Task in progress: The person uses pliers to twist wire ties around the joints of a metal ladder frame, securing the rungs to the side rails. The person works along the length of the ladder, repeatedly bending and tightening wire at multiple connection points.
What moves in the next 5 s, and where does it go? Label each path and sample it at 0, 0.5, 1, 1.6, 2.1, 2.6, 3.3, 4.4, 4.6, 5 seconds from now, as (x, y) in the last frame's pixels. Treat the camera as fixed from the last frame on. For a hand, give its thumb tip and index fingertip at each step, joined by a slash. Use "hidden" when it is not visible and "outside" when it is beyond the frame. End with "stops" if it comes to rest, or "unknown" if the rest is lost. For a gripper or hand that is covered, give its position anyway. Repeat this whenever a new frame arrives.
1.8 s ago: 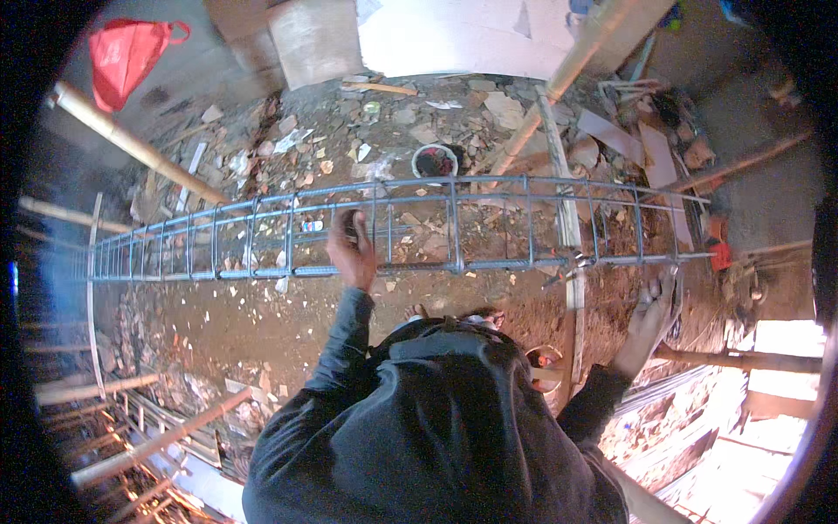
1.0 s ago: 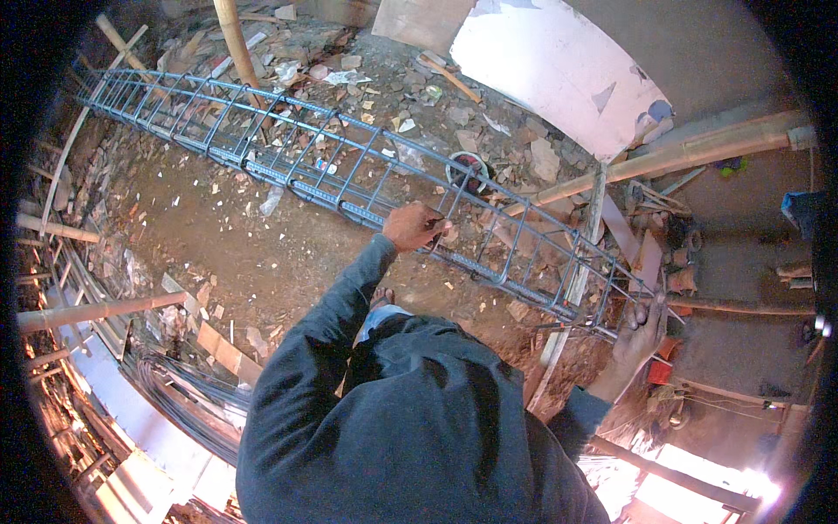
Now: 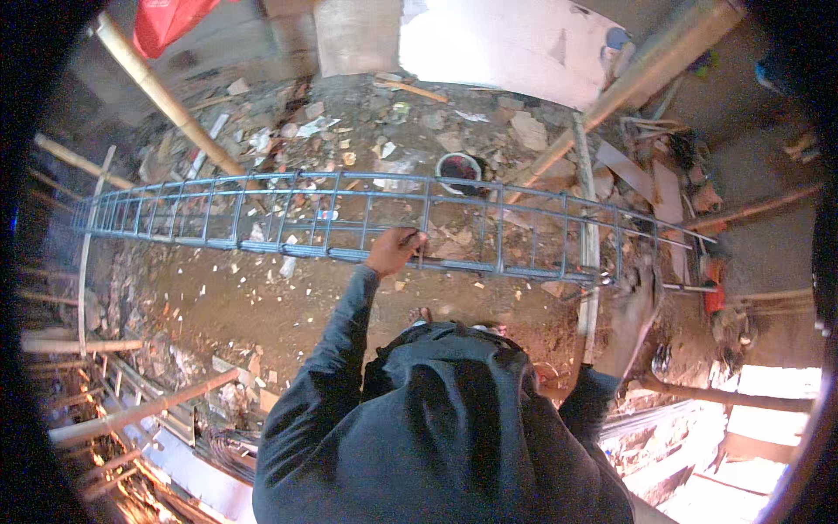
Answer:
pliers with black and orange handles: (596, 282) (596, 282) (596, 282) (596, 282) (596, 282) (635, 303) (302, 171) (348, 174) (358, 169) (476, 178)
small bundle of dark tie wires: (411, 241) hidden hidden (511, 273) (297, 251) (304, 282) (334, 279) (338, 277) (335, 281) (330, 281)
left hand: (426, 237)/(418, 245) (340, 215)/(337, 216) (340, 218)/(337, 222) (520, 268)/(519, 271) (312, 235)/(312, 240) (306, 264)/(313, 270) (342, 262)/(347, 265) (355, 267)/(356, 270) (350, 271)/(353, 273) (349, 272)/(352, 274)
right hand: (647, 262)/(646, 251) (642, 251)/(640, 243) (616, 233)/(612, 228) (561, 226)/(550, 223) (563, 297)/(575, 292) (619, 281)/(632, 282) (333, 172)/(334, 154) (372, 180)/(376, 169) (374, 179)/(377, 161) (479, 193)/(479, 191)

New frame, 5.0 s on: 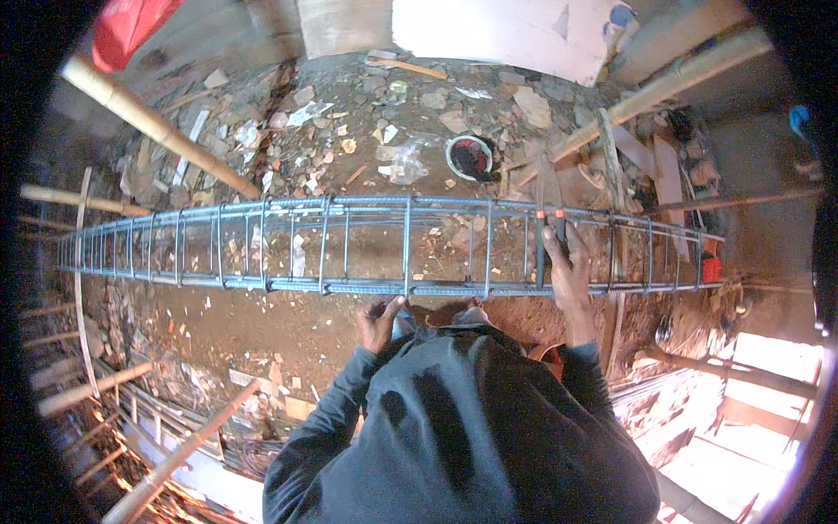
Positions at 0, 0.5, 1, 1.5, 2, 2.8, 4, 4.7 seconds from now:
pliers with black and orange handles: (550, 216) (658, 273) (630, 301) (591, 290) stops
small bundle of dark tie wires: (377, 312) (370, 308) (364, 307) (367, 309) (376, 309) (391, 310) (393, 304) (400, 306)
single thin tie wire: hidden hidden hidden hidden hidden hidden (418, 322) (403, 311)
left hand: (398, 300)/(399, 301) (394, 301)/(393, 300) (385, 297)/(382, 295) (389, 298)/(384, 292) (381, 305)/(394, 320) (385, 296)/(398, 291) (384, 295)/(402, 291) (398, 288)/(406, 285)
right hand: (549, 230)/(544, 222) (653, 272)/(655, 260) (632, 292)/(626, 293) (583, 287)/(588, 280) (548, 291)/(555, 277) (429, 269)/(418, 259) (425, 340)/(427, 333) (402, 318)/(410, 311)

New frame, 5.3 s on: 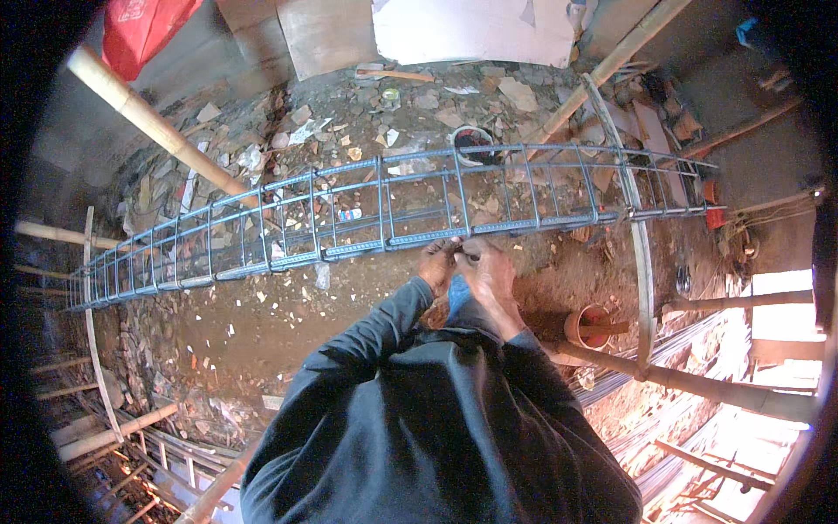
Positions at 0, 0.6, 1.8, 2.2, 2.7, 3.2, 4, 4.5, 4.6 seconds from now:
small bundle of dark tie wires: (445, 249) (462, 252) hidden hidden hidden hidden hidden (464, 254) (460, 258)
single thin tie wire: (458, 245) (465, 230) (475, 233) (475, 243) (468, 247) (465, 254) (470, 232) stops
left hand: (456, 238)/(462, 241) (462, 238)/(467, 238) (470, 240)/(471, 250) (467, 240)/(470, 253) (466, 247)/(460, 256) (462, 254)/(457, 259) (472, 237)/(470, 236) (467, 247)/(466, 247) (465, 257)/(465, 254)
right hand: (461, 252)/(469, 242) (460, 213)/(462, 211) (484, 225)/(482, 219) (489, 254)/(485, 250) (476, 256)/(475, 246) (468, 254)/(474, 232) (473, 215)/(476, 205) (473, 237)/(475, 238) (473, 239)/(473, 240)

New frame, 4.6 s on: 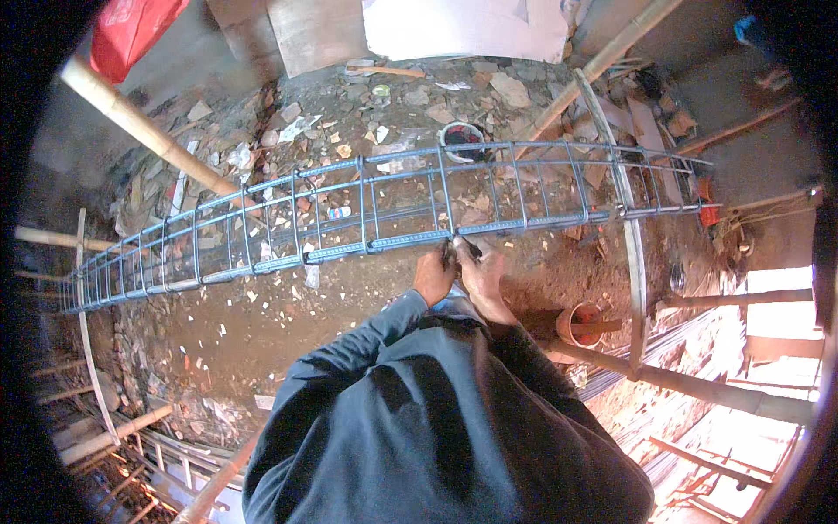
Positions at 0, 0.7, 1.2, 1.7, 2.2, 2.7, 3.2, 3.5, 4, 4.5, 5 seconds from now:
pliers with black and orange handles: (608, 214) (608, 214) (608, 214) (608, 214) (608, 214) (599, 221) (684, 245) (521, 278) (481, 282) (480, 269) (486, 275)
small bundle of dark tie wires: (446, 258) (458, 271) (476, 251) (402, 217) (417, 224) (419, 225) (422, 231) (427, 231) (432, 231) stops
left hand: (451, 257)/(451, 254) (465, 252)/(471, 248) (490, 253)/(493, 254) (428, 212)/(417, 213) (440, 224)/(435, 230) (440, 227)/(433, 231) (443, 230)/(432, 239) (447, 232)/(435, 238) (452, 233)/(443, 232) stops
right hand: (458, 239)/(459, 241) (468, 248)/(451, 248) (455, 272)/(444, 268) (450, 236)/(440, 240) (577, 230)/(594, 230) (580, 221)/(594, 222) (685, 222)/(694, 228) (503, 276)/(506, 286) (476, 296)/(474, 275) (477, 275)/(476, 272) (480, 278)/(481, 286)

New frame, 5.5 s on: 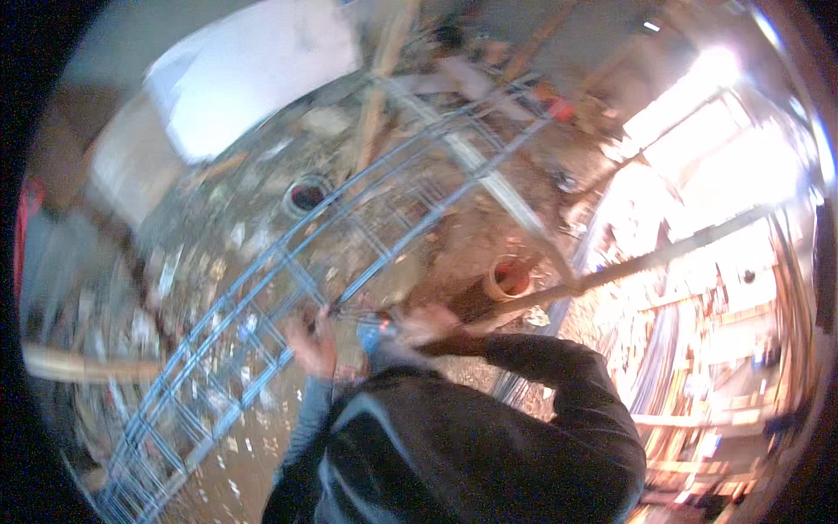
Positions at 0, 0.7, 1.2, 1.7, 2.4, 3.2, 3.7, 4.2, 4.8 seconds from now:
pliers with black and orange handles: (380, 320) (371, 343) (372, 337) (376, 327) (387, 320) (379, 330) (391, 322) (385, 317) (377, 325)
small bundle of dark tie wires: (310, 324) (334, 337) (351, 346) (353, 344) hidden hidden hidden hidden hidden
left hand: (327, 312)/(320, 313) (347, 337)/(351, 336) (357, 338)/(354, 343) (361, 334)/(356, 336) (366, 298)/(382, 307) (359, 314)/(376, 313) (376, 289)/(382, 302) (376, 296)/(384, 299) (374, 300)/(382, 311)
right hand: (404, 343)/(397, 325) (377, 334)/(370, 340) (379, 359)/(375, 351) (381, 333)/(382, 329) (421, 359)/(410, 312) (392, 362)/(397, 361) (407, 333)/(411, 307) (417, 336)/(411, 315) (414, 357)/(408, 347)

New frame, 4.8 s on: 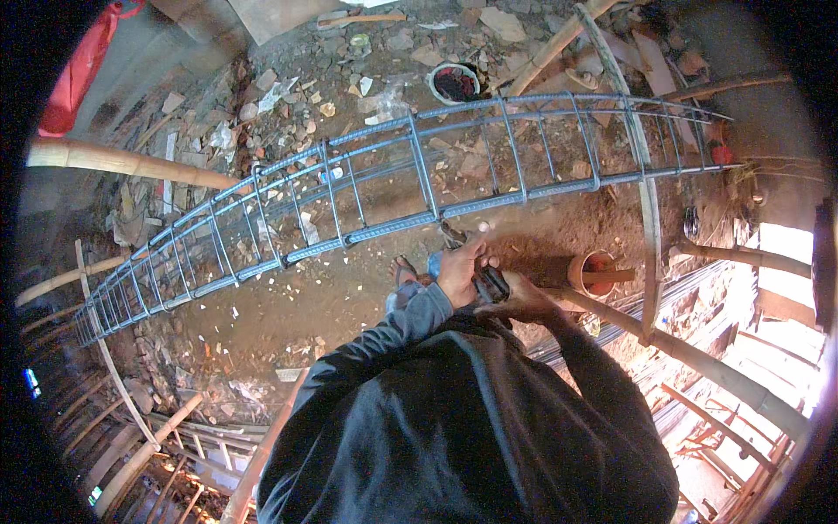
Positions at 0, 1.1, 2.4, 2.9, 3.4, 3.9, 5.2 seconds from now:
pliers with black and orange handles: (477, 266) (496, 262) (549, 249) (557, 241) (564, 239) (618, 208) (624, 186)
small bundle of dark tie wires: hidden (475, 258) (524, 240) (528, 230) (535, 221) (541, 214) (453, 224)
single thin tie wire: (440, 221) (515, 199) stops
left hand: (482, 230)/(483, 245) (489, 250)/(494, 256) (546, 231)/(543, 226) (553, 220)/(549, 215) (558, 212)/(551, 216) (565, 204)/(562, 203) (427, 205)/(451, 230)
right hand: (485, 309)/(484, 294) (479, 305)/(480, 293) (555, 259)/(556, 245) (564, 250)/(563, 234) (565, 251)/(568, 226) (618, 236)/(620, 221) (612, 183)/(617, 177)

